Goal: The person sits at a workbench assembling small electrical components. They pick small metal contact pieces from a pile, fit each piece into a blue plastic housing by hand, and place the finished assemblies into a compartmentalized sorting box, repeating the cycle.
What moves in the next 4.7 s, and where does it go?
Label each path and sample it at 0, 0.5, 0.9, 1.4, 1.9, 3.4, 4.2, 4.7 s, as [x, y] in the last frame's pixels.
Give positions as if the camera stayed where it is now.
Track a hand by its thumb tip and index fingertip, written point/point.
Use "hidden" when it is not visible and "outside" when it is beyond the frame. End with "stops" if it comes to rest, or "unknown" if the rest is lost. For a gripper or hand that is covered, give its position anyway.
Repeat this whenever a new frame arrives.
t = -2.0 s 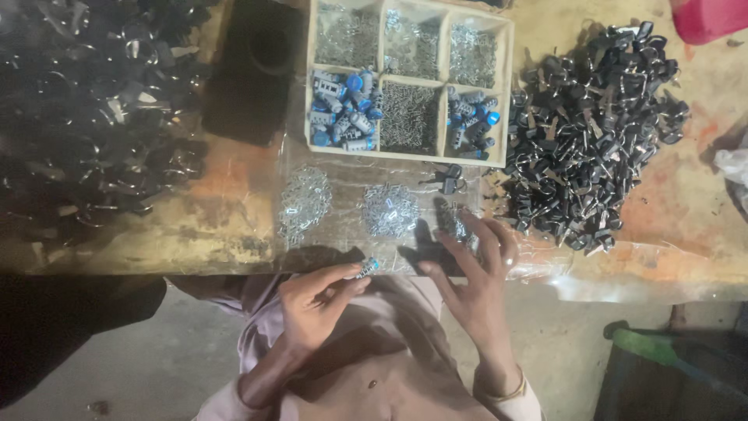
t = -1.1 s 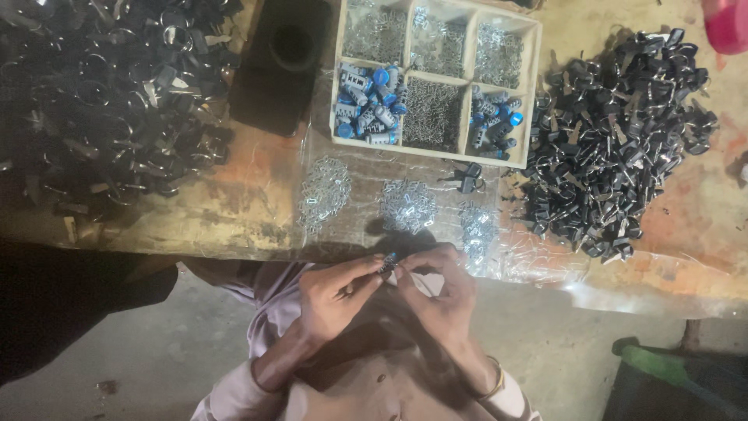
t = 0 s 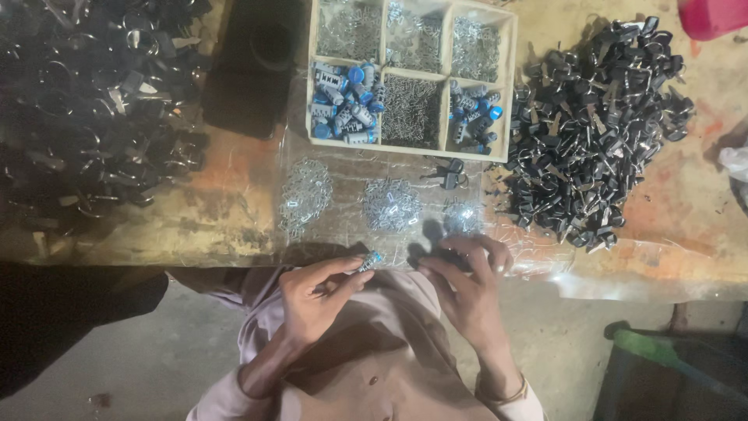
right hand: [423, 274]/[423, 262] [429, 280]/[421, 270] [425, 274]/[425, 265] [393, 276]/[392, 267] [386, 271]/[393, 267] [356, 297]/[352, 272] [375, 269]/[389, 250] [394, 279]/[391, 267]

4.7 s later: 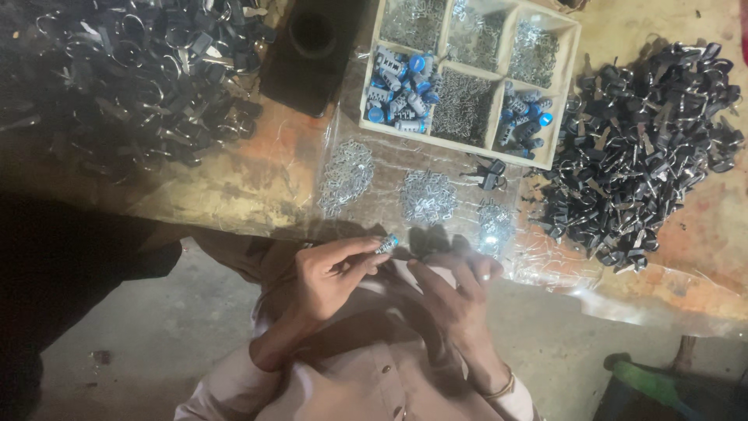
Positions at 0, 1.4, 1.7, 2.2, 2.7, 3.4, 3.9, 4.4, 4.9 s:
blue-capped lock cylinder: [387, 244] [385, 244] [350, 240] [369, 239] [380, 238] [402, 265] [392, 252] [382, 250] [427, 264]
black-headed key set: [490, 174] [490, 174] [490, 174] [490, 174] [490, 174] [490, 174] [520, 194] [433, 250] [459, 248]
left hand: [375, 256]/[378, 239] [375, 260]/[374, 245] [343, 254]/[338, 238] [362, 255]/[357, 238] [365, 258]/[365, 239] [397, 283]/[399, 267] [387, 256]/[392, 241] [380, 252]/[382, 237] [394, 278]/[383, 258]
right hand: [414, 273]/[414, 261] [395, 257]/[407, 243] [367, 251]/[369, 226] [430, 244]/[422, 226] [387, 255]/[395, 233] [397, 289]/[409, 264] [503, 197]/[514, 181] [424, 255]/[429, 238] [467, 259]/[448, 246]

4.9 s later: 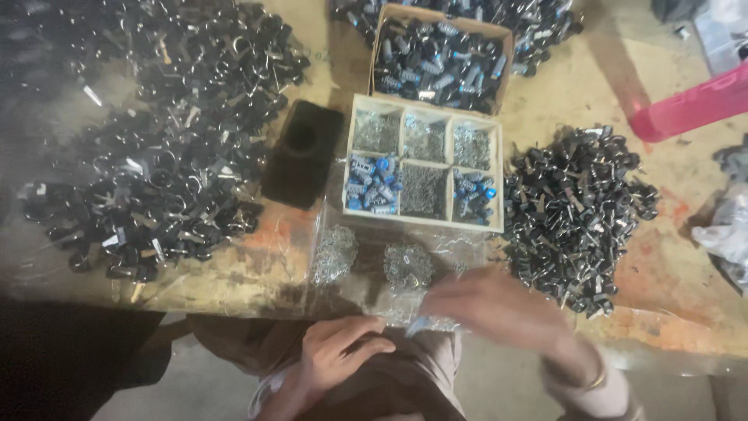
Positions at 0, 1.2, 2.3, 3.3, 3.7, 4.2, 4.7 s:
left hand: [388, 346]/[376, 326] [397, 268]/[403, 254] [452, 191]/[450, 191] [407, 204]/[411, 182] [406, 206]/[408, 185] [406, 209]/[404, 193] [404, 211]/[405, 195]
right hand: [451, 318]/[432, 307] [538, 234]/[539, 220] [460, 243]/[468, 231] [431, 190]/[435, 181] [429, 193]/[424, 192] [419, 202]/[414, 193] [422, 206]/[414, 195]

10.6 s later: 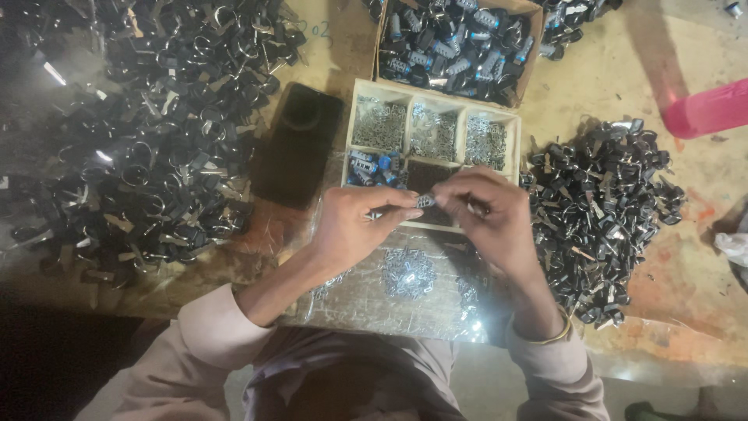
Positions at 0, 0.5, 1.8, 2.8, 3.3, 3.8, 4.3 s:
blue-capped lock cylinder: [423, 201] [420, 194] [327, 318] [374, 322] [384, 321] [368, 318] [382, 317]
left hand: [413, 211]/[413, 199] [410, 205]/[405, 190] [323, 331]/[315, 311] [369, 334]/[366, 316] [373, 333]/[373, 317] [360, 331]/[358, 313] [374, 333]/[371, 313]
right hand: [441, 196]/[438, 181] [476, 255]/[477, 244] [367, 335]/[351, 306] [414, 324]/[413, 316] [396, 328]/[406, 313] [389, 332]/[398, 304] [409, 338]/[406, 327]

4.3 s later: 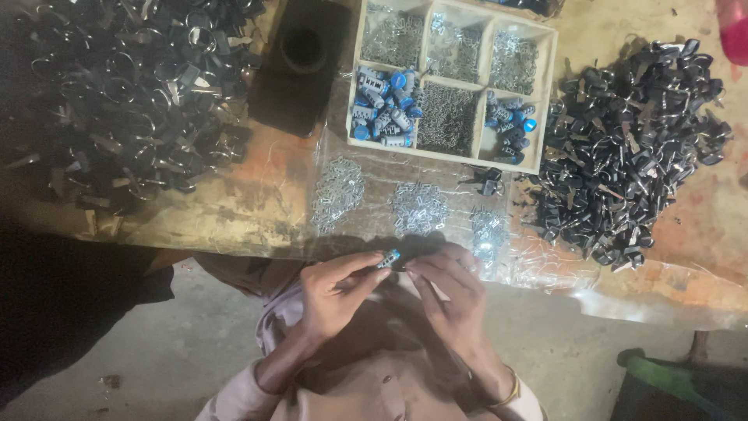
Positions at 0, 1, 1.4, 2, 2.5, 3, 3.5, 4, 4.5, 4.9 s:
blue-capped lock cylinder: [389, 258] [389, 265] [389, 264] [405, 268] [405, 277] [400, 269] [408, 272] [401, 278] [392, 265] [400, 264]
left hand: [381, 273]/[378, 254] [379, 279]/[377, 260] [378, 279]/[376, 258] [394, 283]/[393, 264] [394, 289]/[393, 272] [387, 282]/[389, 265] [394, 285]/[397, 271] [392, 292]/[390, 272] [382, 280]/[382, 261] [388, 276]/[387, 260]
right hand: [416, 279]/[413, 268] [434, 274]/[447, 243] [437, 294]/[434, 284] [416, 278]/[426, 266] [476, 285]/[486, 274] [458, 287]/[462, 282] [414, 289]/[426, 275] [458, 283]/[465, 274] [468, 263]/[474, 259] [411, 280]/[418, 266]

